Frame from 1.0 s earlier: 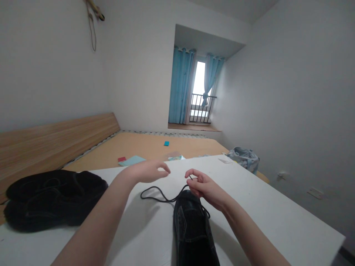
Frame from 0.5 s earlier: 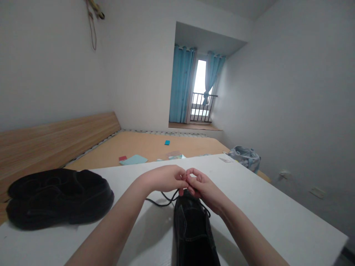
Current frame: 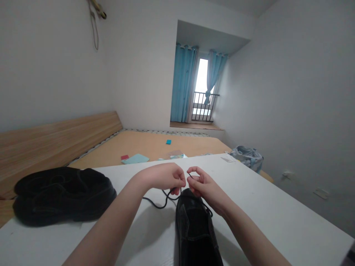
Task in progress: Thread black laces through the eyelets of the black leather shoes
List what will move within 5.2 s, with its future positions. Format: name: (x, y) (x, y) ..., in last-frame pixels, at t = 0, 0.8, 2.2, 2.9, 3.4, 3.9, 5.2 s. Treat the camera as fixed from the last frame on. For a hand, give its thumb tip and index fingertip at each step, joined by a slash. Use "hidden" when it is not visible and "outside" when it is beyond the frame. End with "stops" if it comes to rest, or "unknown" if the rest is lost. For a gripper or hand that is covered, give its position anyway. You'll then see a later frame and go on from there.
black shoelace: (173, 198) (164, 208) (169, 212) (190, 186) (197, 186) (198, 187) hidden
left hand: (184, 186)/(183, 189) (177, 208)/(180, 209) (182, 198)/(180, 206) (196, 162)/(196, 166) (205, 169)/(206, 175) (204, 169)/(203, 171) (190, 201)/(201, 202)
right hand: (186, 178)/(187, 174) (186, 215)/(187, 203) (189, 194)/(187, 196) (200, 165)/(200, 160) (202, 168)/(198, 164) (201, 169)/(192, 174) unknown

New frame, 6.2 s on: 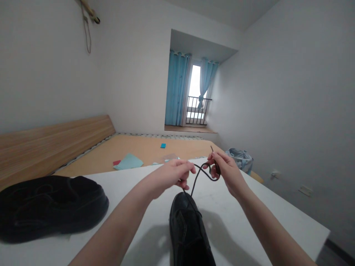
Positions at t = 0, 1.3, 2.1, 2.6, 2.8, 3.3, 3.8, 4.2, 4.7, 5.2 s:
black shoelace: (197, 174) (205, 219) (204, 211) (198, 203) (195, 215) (183, 217) (180, 222) (180, 223) (201, 214) (200, 210)
black leather shoe: (189, 231) (195, 240) (189, 236) (189, 236) (189, 236) (185, 240) (185, 240) (186, 241) (190, 239) (190, 239)
left hand: (195, 165)/(195, 173) (199, 221)/(200, 226) (202, 173)/(206, 171) (182, 179)/(187, 183) (182, 196)/(181, 207) (165, 216)/(164, 224) (167, 224)/(164, 227) (170, 223)/(167, 228) (202, 190)/(203, 198) (208, 173)/(208, 183)
right hand: (212, 152)/(210, 159) (210, 225)/(214, 238) (226, 179)/(221, 188) (200, 192)/(202, 212) (188, 204)/(196, 216) (180, 219)/(187, 218) (186, 222)/(182, 225) (186, 224)/(182, 228) (203, 185)/(205, 193) (218, 174)/(207, 174)

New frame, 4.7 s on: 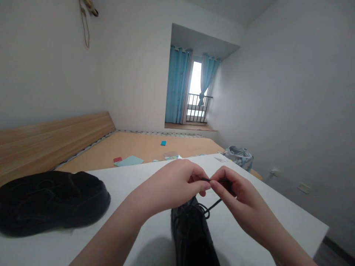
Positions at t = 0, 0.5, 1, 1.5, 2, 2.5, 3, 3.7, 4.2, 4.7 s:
black shoelace: (206, 209) (205, 206) (210, 200) (212, 203) (214, 204) (216, 206) (214, 213) (204, 198) (200, 227) (200, 189)
left hand: (207, 185)/(208, 194) (213, 168)/(213, 178) (219, 175)/(221, 179) (222, 178)/(224, 181) (225, 178)/(227, 180) (226, 180)/(227, 182) (224, 169)/(222, 174) (199, 207)/(197, 206) (194, 244)/(195, 224) (208, 224)/(196, 206)
right hand: (208, 180)/(209, 189) (223, 169)/(212, 170) (226, 170)/(224, 166) (223, 169)/(213, 170) (224, 174)/(218, 177) (223, 177)/(216, 179) (227, 190)/(227, 214) (208, 202)/(210, 218) (209, 230)/(215, 261) (202, 168)/(206, 171)

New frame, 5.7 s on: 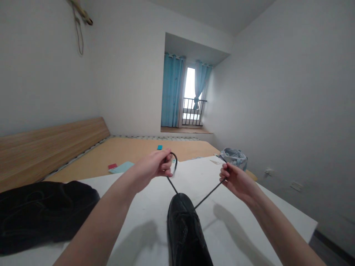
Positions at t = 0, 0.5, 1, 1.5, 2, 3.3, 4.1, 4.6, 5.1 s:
black shoelace: (194, 205) (200, 219) (201, 219) (201, 219) (201, 219) (185, 216) (180, 222) (202, 214) (196, 207)
black leather shoe: (186, 233) (188, 238) (189, 240) (188, 239) (189, 240) (186, 235) (184, 239) (186, 236) (186, 236)
left hand: (175, 150)/(171, 162) (190, 217)/(192, 219) (194, 229)/(194, 230) (194, 229)/(193, 228) (192, 227)/(193, 229) (172, 203)/(181, 201) (171, 228)/(171, 237) (206, 188)/(205, 207) (203, 171)/(207, 175)
right hand: (224, 161)/(226, 168) (206, 222)/(210, 238) (208, 230)/(216, 243) (216, 238)/(221, 242) (213, 235)/(217, 241) (195, 207)/(190, 212) (188, 230)/(181, 232) (209, 180)/(212, 197) (210, 176)/(205, 177)

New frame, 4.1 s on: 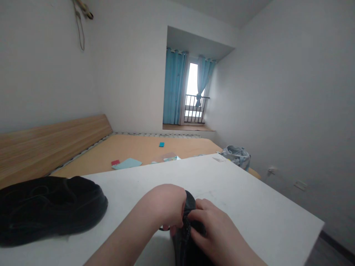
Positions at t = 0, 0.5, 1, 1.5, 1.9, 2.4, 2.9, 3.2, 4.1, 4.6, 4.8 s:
black shoelace: (185, 219) (209, 214) (202, 206) (205, 205) (206, 202) (224, 187) (207, 188) (199, 189) (192, 188) (191, 186) (192, 189)
left hand: (176, 226)/(175, 236) (213, 186)/(212, 206) (210, 168)/(213, 172) (217, 174)/(220, 184) (221, 174)/(223, 178) (195, 207)/(195, 217) (181, 212)/(195, 217) (196, 210)/(205, 213) (195, 176)/(197, 189) (194, 179)/(189, 189) (195, 183)/(190, 188)
right hand: (193, 228)/(185, 230) (216, 178)/(219, 195) (217, 174)/(211, 174) (216, 174)/(216, 174) (214, 176)/(202, 183) (221, 192)/(216, 212) unknown

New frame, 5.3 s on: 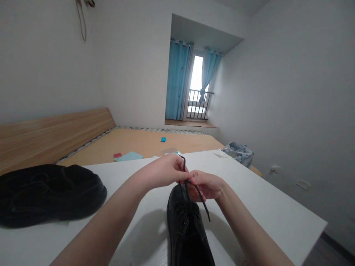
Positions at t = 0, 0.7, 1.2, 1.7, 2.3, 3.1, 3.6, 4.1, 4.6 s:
black shoelace: (187, 185) (184, 180) (184, 180) (188, 179) (189, 207) (195, 210) (201, 209) (207, 200) (210, 201)
black leather shoe: (187, 226) (187, 226) (187, 226) (187, 226) (187, 226) (187, 226) (194, 231) (208, 225) (209, 221)
left hand: (193, 177)/(186, 179) (192, 178)/(186, 180) (188, 178)/(183, 180) (188, 181)/(182, 184) (175, 190)/(162, 204) (181, 216)/(179, 218) (190, 206)/(191, 206) (198, 199)/(198, 202) (196, 210)/(190, 212)
right hand: (191, 180)/(190, 189) (180, 191)/(186, 192) (180, 186)/(186, 193) (190, 171)/(187, 179) (217, 178)/(219, 189) (200, 212)/(203, 218) (207, 204)/(212, 218) (220, 206)/(222, 213) (224, 196)/(213, 184)

